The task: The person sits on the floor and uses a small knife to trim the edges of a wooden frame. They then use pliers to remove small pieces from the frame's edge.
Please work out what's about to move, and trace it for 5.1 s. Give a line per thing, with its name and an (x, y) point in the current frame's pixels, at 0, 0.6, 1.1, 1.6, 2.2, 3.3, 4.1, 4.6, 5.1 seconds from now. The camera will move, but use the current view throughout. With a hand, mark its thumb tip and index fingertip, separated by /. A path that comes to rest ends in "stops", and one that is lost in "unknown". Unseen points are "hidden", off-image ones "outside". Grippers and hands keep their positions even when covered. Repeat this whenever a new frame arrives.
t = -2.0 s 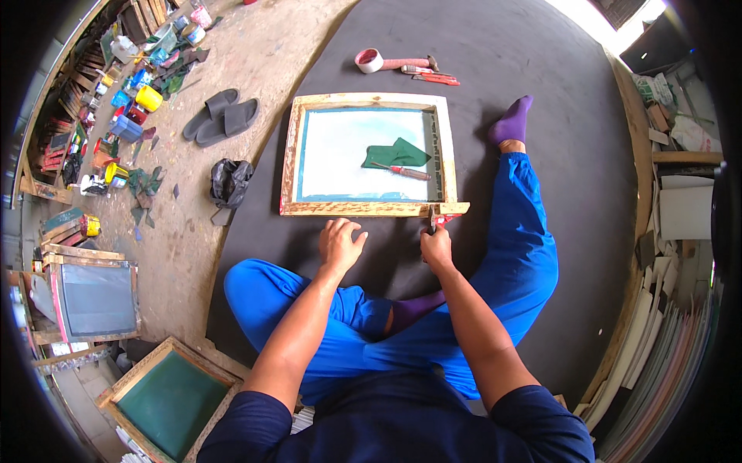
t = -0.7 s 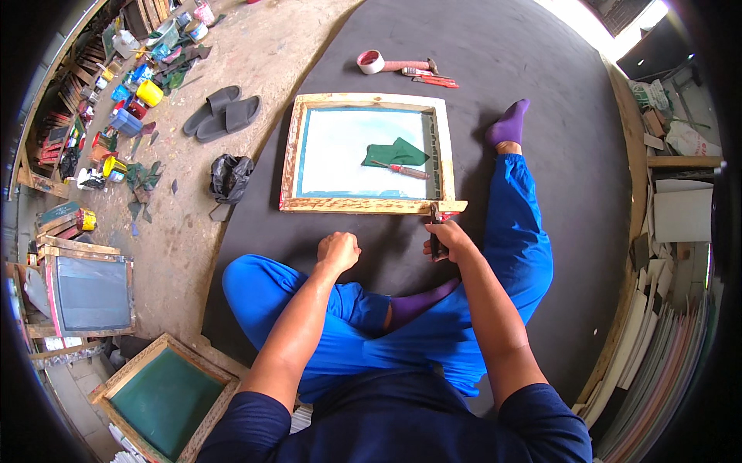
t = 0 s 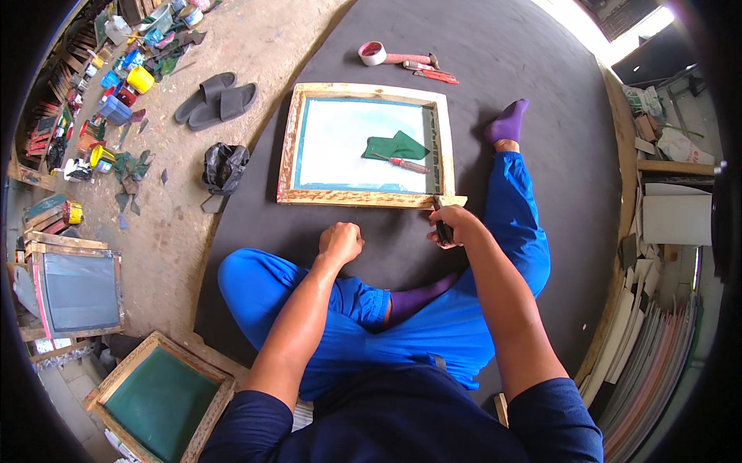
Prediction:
dark-handled metal pliers: (442, 222) (436, 217) (388, 243) (388, 244) (415, 226) (383, 247) (416, 226) stops
left hand: (362, 242)/(357, 242) (361, 244)/(355, 245) (362, 230)/(356, 238) (353, 232)/(344, 238) (358, 237)/(343, 242) (365, 238)/(363, 228) (354, 243)/(345, 243) (359, 243)/(348, 243) (362, 242)/(351, 241)
right hand: (430, 219)/(433, 220) (428, 223)/(428, 227) (391, 252)/(393, 246) (377, 249)/(383, 251) (407, 228)/(411, 237) (381, 257)/(379, 257) (406, 230)/(410, 238) (410, 227)/(413, 234) (413, 227)/(412, 235)

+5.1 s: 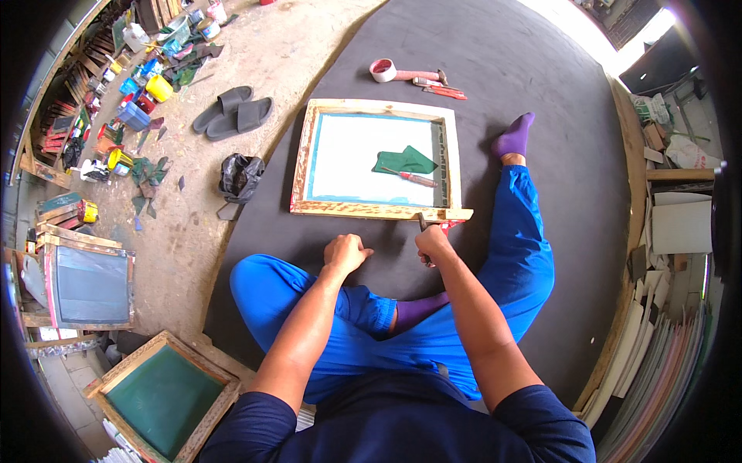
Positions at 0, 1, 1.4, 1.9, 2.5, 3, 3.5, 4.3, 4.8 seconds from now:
dark-handled metal pliers: (424, 235) (383, 259) (398, 257) (428, 235) (428, 236) (409, 251) (389, 266) (429, 235) (434, 235)
right hand: (421, 240)/(419, 247) (383, 269)/(381, 269) (388, 261)/(393, 266) (418, 235)/(422, 243) (423, 237)/(424, 239) (399, 254)/(401, 258) (382, 274)/(384, 275) (420, 235)/(424, 238) (424, 235)/(429, 241)

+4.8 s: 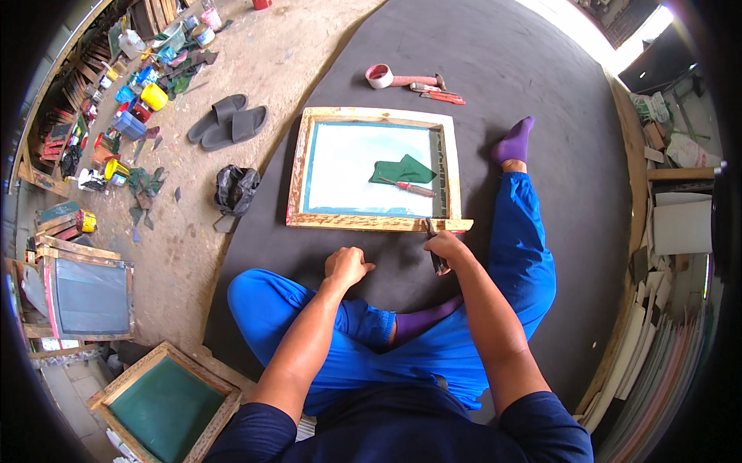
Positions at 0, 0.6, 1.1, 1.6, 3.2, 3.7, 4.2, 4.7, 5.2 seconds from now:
dark-handled metal pliers: (435, 244) (435, 244) (435, 242) (401, 265) (427, 242) (425, 246) (395, 267) (392, 272) (415, 249)
left hand: (373, 267)/(361, 266) (379, 264)/(366, 264) (377, 263)/(364, 263) (375, 258)/(371, 250) (371, 265)/(360, 264) (373, 267)/(361, 268) (376, 257)/(373, 249) (364, 257)/(360, 259) (365, 267)/(355, 266)
right hand: (425, 245)/(430, 251) (428, 247)/(431, 252) (431, 247)/(430, 250) (399, 269)/(399, 270) (422, 246)/(422, 248) (423, 251)/(422, 257) (394, 271)/(394, 275) (384, 278)/(385, 275) (405, 249)/(408, 255)

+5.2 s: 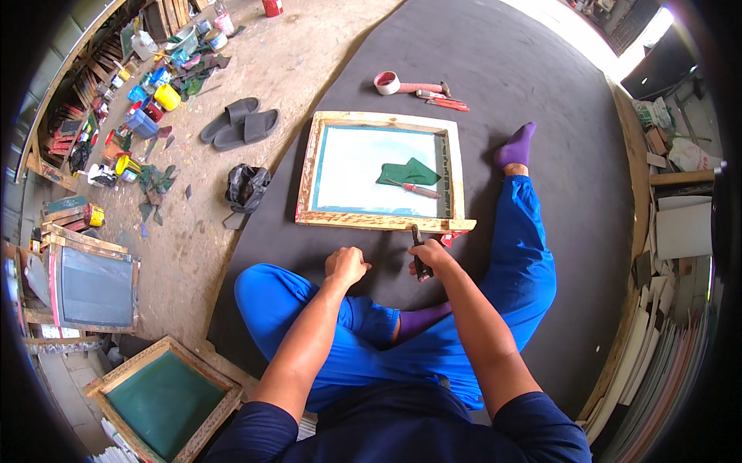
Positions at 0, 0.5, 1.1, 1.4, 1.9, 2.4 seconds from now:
dark-handled metal pliers: (419, 250) (422, 249) (419, 247) (394, 265) (394, 265) (422, 245)
left hand: (369, 267)/(360, 266) (372, 266)/(363, 265) (376, 261)/(366, 262) (376, 246)/(377, 253) (367, 251)/(361, 256) (372, 256)/(360, 260)
right hand: (408, 250)/(412, 256) (413, 248)/(416, 253) (415, 250)/(418, 252) (394, 268)/(397, 268) (386, 273)/(391, 273) (414, 249)/(418, 253)

